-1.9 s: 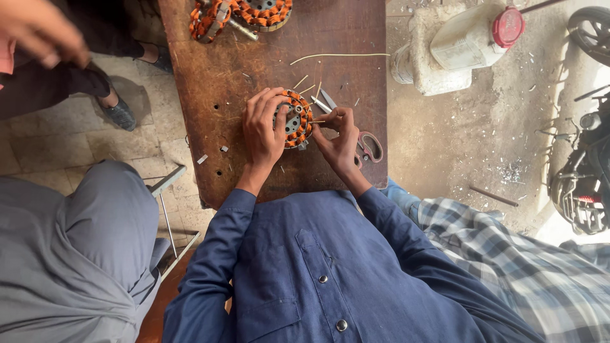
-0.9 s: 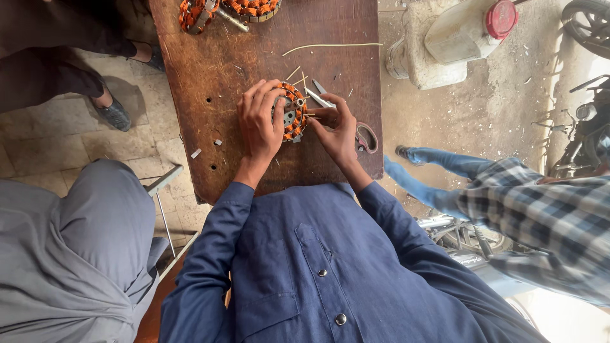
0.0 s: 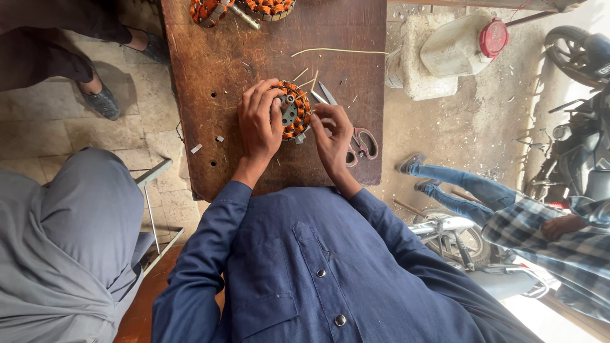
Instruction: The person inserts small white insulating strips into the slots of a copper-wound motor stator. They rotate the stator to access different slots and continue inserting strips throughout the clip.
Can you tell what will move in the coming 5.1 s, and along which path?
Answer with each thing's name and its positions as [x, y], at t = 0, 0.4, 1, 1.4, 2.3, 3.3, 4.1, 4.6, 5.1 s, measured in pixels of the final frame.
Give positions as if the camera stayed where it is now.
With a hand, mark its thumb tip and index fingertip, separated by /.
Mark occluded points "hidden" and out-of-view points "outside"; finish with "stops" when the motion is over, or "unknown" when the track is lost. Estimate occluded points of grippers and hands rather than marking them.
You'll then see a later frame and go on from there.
left hand: [275, 99]/[281, 92] [276, 100]/[281, 91] [277, 98]/[282, 92] [276, 100]/[281, 94] [275, 100]/[280, 94] [268, 100]/[275, 92] [285, 111]/[275, 101] [283, 110]/[275, 102] [289, 110]/[283, 101]
right hand: [313, 115]/[314, 109] [311, 112]/[311, 111] [319, 110]/[316, 106] [314, 108]/[312, 106] [321, 106]/[315, 105] [303, 117]/[300, 110] [305, 135]/[309, 117] [306, 131]/[312, 120] [307, 125]/[307, 121]

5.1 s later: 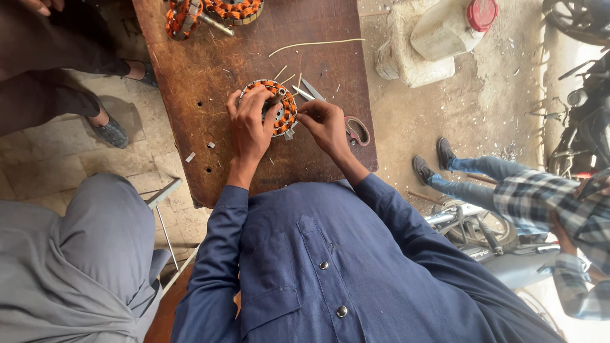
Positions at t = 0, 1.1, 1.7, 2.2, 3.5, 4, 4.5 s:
copper-wound motor stator: [270, 108] [269, 107] [263, 107] [256, 120] [274, 140] [262, 135] [258, 135]
red-handled scissors: [343, 121] [343, 121] [343, 121] [343, 121] [333, 110] [325, 105] [299, 149]
left hand: [279, 102]/[271, 95] [279, 102]/[271, 95] [260, 102]/[260, 100] [232, 116]/[234, 106] [253, 128]/[260, 123] [240, 127]/[245, 116] [236, 128]/[239, 117]
right hand: [299, 116]/[299, 113] [304, 127]/[294, 113] [295, 126]/[296, 100] [274, 126]/[286, 92] [315, 114]/[325, 95] [331, 115]/[327, 106] [303, 162]/[295, 149]

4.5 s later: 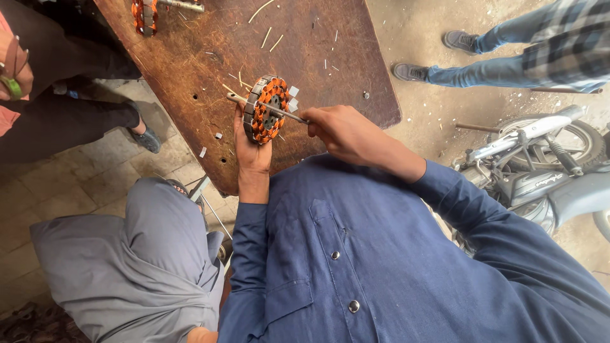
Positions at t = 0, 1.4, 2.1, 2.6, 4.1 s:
copper-wound motor stator: [266, 110] [251, 94] [255, 84] [258, 81] [259, 81]
red-handled scissors: [303, 120] [339, 80] [344, 70] stops
left hand: [241, 108]/[242, 95] [227, 93]/[232, 87] [251, 79]/[243, 66] [255, 75]/[247, 63] [257, 73]/[250, 65]
right hand: [312, 132]/[301, 119] [350, 79]/[340, 74] [284, 88]/[285, 79] [289, 79]/[287, 73] [289, 75]/[284, 67]

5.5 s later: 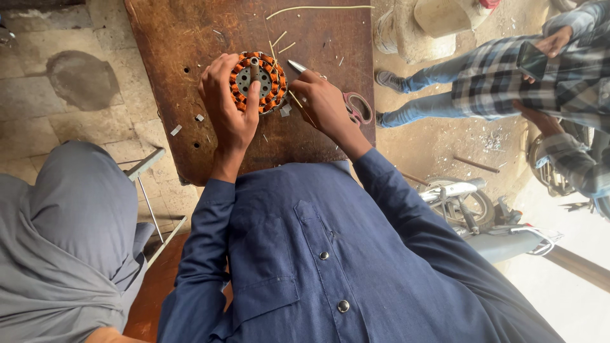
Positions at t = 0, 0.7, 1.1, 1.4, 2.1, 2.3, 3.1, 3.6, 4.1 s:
small white insulating strip: hidden [328, 148] [330, 161] [360, 136] [293, 81] stops
left hand: [255, 82]/[234, 59] [276, 108]/[281, 87] [299, 112]/[297, 85] [301, 96]/[296, 92] [287, 82]/[287, 76] [286, 81]/[287, 74] stops
right hand: [293, 100]/[289, 90] [340, 167]/[329, 148] [336, 171]/[332, 161] [357, 138]/[357, 136] [299, 84]/[298, 67] [296, 86]/[300, 65] [295, 90]/[293, 78] [297, 85]/[296, 78] [294, 89]/[292, 83]

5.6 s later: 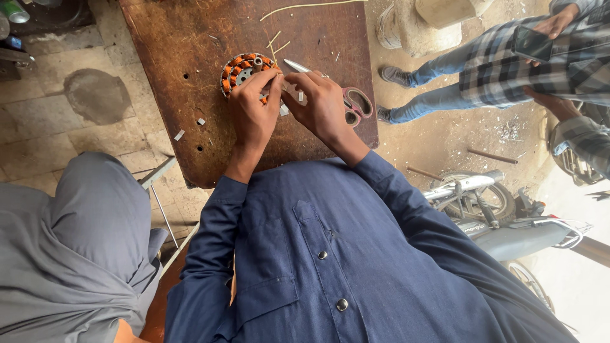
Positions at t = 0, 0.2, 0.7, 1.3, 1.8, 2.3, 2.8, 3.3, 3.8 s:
small white insulating strip: [282, 84] [282, 82] [281, 84] [281, 80] [282, 74] [284, 84] [282, 81] [287, 75] [290, 74]
left hand: [280, 76]/[277, 70] [278, 77]/[277, 70] [276, 76]/[276, 68] [276, 73]/[275, 66] [277, 73]/[276, 64] [279, 77]/[276, 74] [280, 77]/[277, 73] [283, 75]/[281, 70] [289, 65]/[284, 59]
right hand: [283, 94]/[287, 79] [283, 92]/[286, 79] [281, 92]/[288, 82] [282, 88]/[287, 83] [285, 82]/[287, 75] [288, 81]/[285, 78] [284, 82]/[291, 62] [287, 79]/[294, 65] [288, 80]/[300, 60]

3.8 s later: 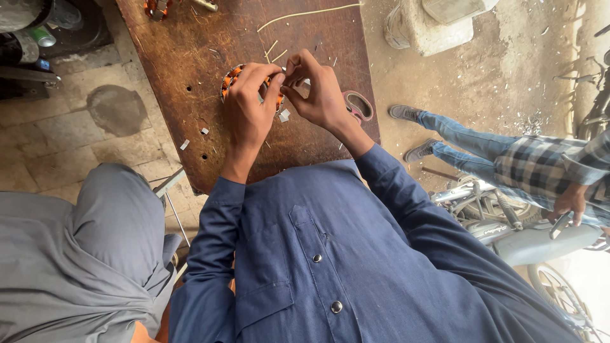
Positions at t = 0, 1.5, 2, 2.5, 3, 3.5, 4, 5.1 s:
left hand: [281, 75]/[277, 70] [278, 93]/[270, 70] [280, 92]/[272, 75] [281, 90]/[273, 72] [280, 90]/[268, 75] [282, 91]/[268, 74] [295, 74]/[287, 70] [243, 65]/[244, 53]
right hand: [283, 89]/[293, 70] [283, 92]/[282, 85] [285, 93]/[289, 60] [287, 92]/[293, 65] [285, 89]/[285, 82] [287, 91]/[287, 87] [288, 87]/[289, 78] [290, 98]/[288, 94]

